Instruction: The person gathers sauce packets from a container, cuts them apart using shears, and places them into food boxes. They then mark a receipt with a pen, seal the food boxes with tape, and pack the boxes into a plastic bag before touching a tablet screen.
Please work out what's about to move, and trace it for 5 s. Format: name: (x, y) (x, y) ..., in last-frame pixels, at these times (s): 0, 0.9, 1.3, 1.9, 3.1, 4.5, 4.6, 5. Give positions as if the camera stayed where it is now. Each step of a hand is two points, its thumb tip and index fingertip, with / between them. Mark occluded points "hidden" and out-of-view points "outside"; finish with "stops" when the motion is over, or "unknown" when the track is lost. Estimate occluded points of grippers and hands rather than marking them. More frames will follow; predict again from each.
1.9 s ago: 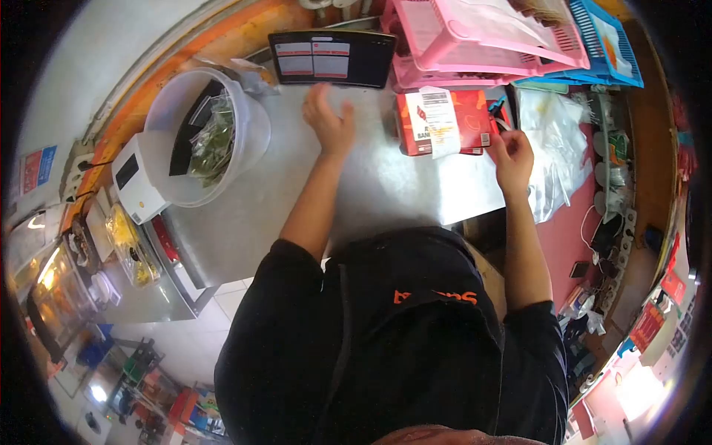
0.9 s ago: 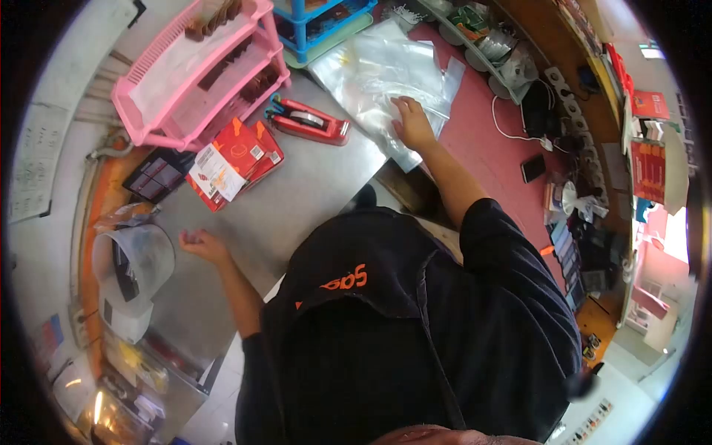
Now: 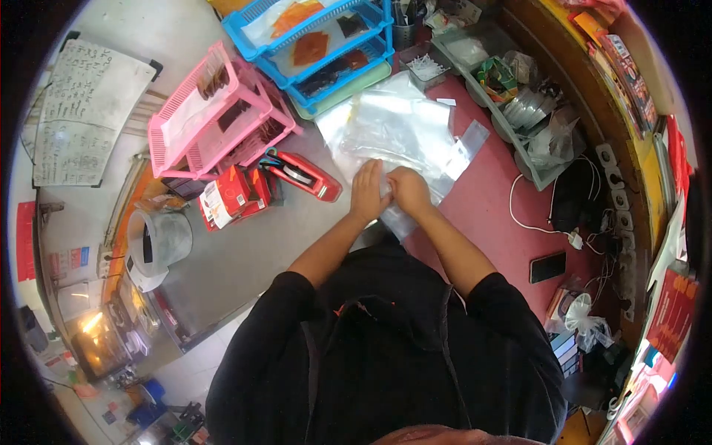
clear plastic bag: (384, 150) (419, 139) (551, 198) (398, 220) (131, 349) (177, 283) (180, 286) (194, 271)
left hand: (390, 193)/(378, 161) (386, 184)/(375, 160) (362, 158)/(361, 150) (399, 243)/(393, 178) (75, 354)/(64, 336) (178, 299)/(180, 306) (169, 292)/(172, 299) (187, 298)/(183, 299)
right hand: (389, 179)/(392, 180) (482, 113)/(474, 114) (602, 181)/(599, 171) (423, 179)/(435, 152) (103, 317)/(110, 309) (176, 275)/(172, 274) (182, 298)/(179, 296) (198, 252)/(194, 249)

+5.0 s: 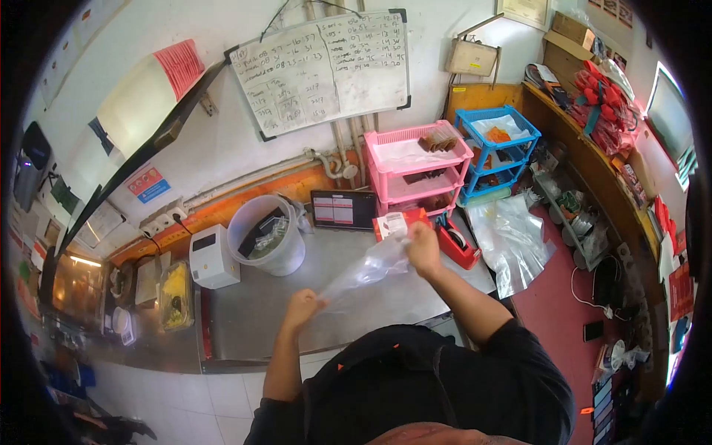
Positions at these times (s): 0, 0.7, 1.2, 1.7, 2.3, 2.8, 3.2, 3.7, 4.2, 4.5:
clear plastic bag: (365, 270) (381, 273) (339, 277) (350, 278) (370, 250) (404, 284) (505, 254) (491, 253) (493, 257) (501, 254)
small clear bag of white packets: (551, 188) (551, 188) (551, 188) (551, 188) (551, 188) (551, 188) (551, 188) (551, 188) (549, 189) (573, 170)
left hand: (321, 299)/(313, 298) (353, 286)/(350, 285) (294, 275)/(292, 278) (312, 259)/(297, 254) (357, 287)/(360, 279) (365, 316)/(360, 295) (460, 298)/(456, 292) (469, 261)/(457, 250) (483, 273)/(475, 272) (491, 263)/(485, 265)
right hand: (402, 247)/(401, 243) (386, 260)/(386, 242) (384, 254)/(386, 247) (382, 233)/(380, 226) (404, 254)/(389, 234) (450, 299)/(435, 276) (530, 240)/(536, 229) (550, 213)/(548, 207) (550, 186)/(550, 184) (579, 166)/(579, 165)

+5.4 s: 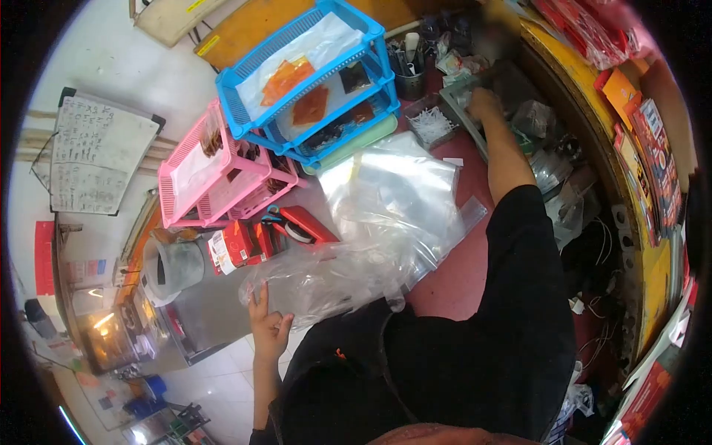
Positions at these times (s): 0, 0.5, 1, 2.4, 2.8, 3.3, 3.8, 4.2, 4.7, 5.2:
clear plastic bag: (323, 278) (328, 281) (326, 283) (220, 327) (196, 331) (197, 326) (198, 330) (200, 335) (190, 354) (179, 357)
red food box with receipt: (231, 247) (231, 247) (231, 247) (231, 247) (226, 254) (201, 265) (217, 264) stops
red food box: (262, 242) (262, 242) (262, 242) (262, 242) (262, 242) (262, 242) (262, 242) (213, 265) (200, 343) (189, 342)
left hand: (291, 316)/(279, 326) (297, 316)/(285, 326) (300, 320)/(288, 332) (214, 354)/(210, 363) (196, 356)/(199, 364) (209, 357)/(202, 355) (205, 359)/(194, 356) (196, 356)/(200, 360) (178, 368)/(187, 366) (154, 382)/(158, 372)
right hand: (470, 99)/(477, 91) (511, 62)/(505, 58) (470, 93)/(469, 87) (244, 321)/(235, 314) (225, 268)/(200, 250) (204, 277)/(184, 258) (223, 281)/(196, 251) (218, 283)/(190, 256) (212, 348)/(190, 344) (214, 343)/(210, 334)

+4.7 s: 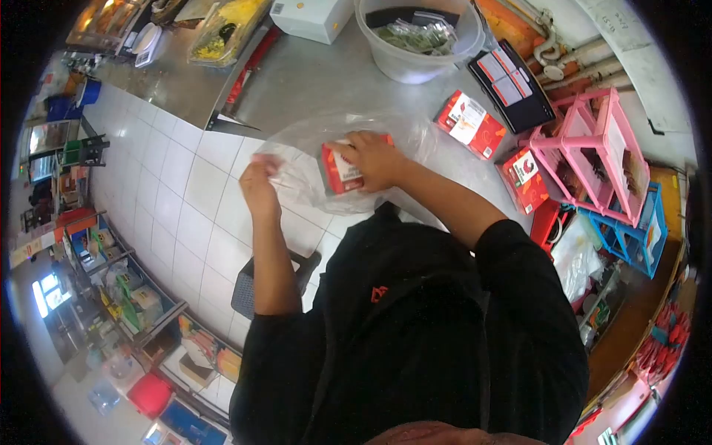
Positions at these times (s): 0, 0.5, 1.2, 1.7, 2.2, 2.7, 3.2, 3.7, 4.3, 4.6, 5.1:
clear plastic bag: (334, 165) (393, 196) (425, 186) (381, 189) (409, 192) (425, 193) (440, 200) (426, 221) (401, 216) (450, 216) (478, 211)
red food box with receipt: (471, 125) (471, 125) (471, 125) (471, 125) (471, 125) (471, 125) (470, 124) (562, 112) (425, 183) (451, 200) (467, 195)
red food box: (356, 162) (426, 188) (426, 188) (426, 188) (426, 188) hidden hidden hidden hidden hidden hidden
red food box: (523, 180) (523, 180) (529, 176) (402, 142) (459, 184) (428, 186) (435, 189) (435, 189) hidden hidden hidden
left hand: (264, 157)/(284, 168) (258, 198)/(296, 171) (313, 221)/(315, 184) (314, 214)/(322, 160) (345, 259)/(353, 174) (308, 284)/(336, 184) (317, 283)/(333, 196) (327, 289)/(331, 201) (339, 286)/(327, 194) (332, 286)/(322, 198) (475, 241)/(478, 240)
right hand: (360, 186)/(331, 141) (460, 236)/(445, 204) (521, 185)/(553, 149) (397, 197)/(423, 123) (446, 196)/(437, 151) (463, 211)/(448, 177) (466, 138)/(472, 91) (547, 173)/(543, 111) (447, 209)/(427, 180) (529, 269)/(539, 265) (456, 208)/(474, 160)

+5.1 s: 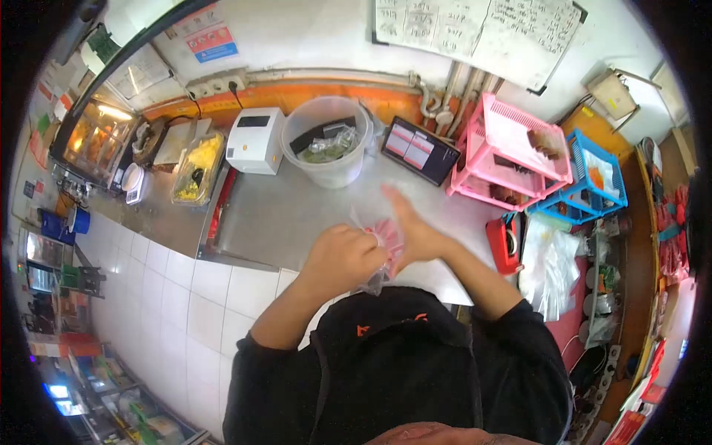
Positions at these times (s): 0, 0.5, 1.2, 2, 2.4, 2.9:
clear plastic bag: (380, 247) (377, 254) (412, 269) (504, 223) (540, 305) (525, 328)
red food box with receipt: (384, 245) (376, 250) (368, 255) (551, 210) (548, 303) (529, 331)
left hand: (376, 263)/(373, 260) (362, 281)/(363, 237) (412, 283)/(422, 246) (395, 187)/(376, 162) (399, 181)/(390, 158) (405, 173)/(392, 151)
right hand: (376, 256)/(372, 217) (373, 239)/(370, 237) (364, 276)/(369, 248) (569, 228)/(566, 202) (575, 302)/(565, 286) (551, 331)/(548, 324)

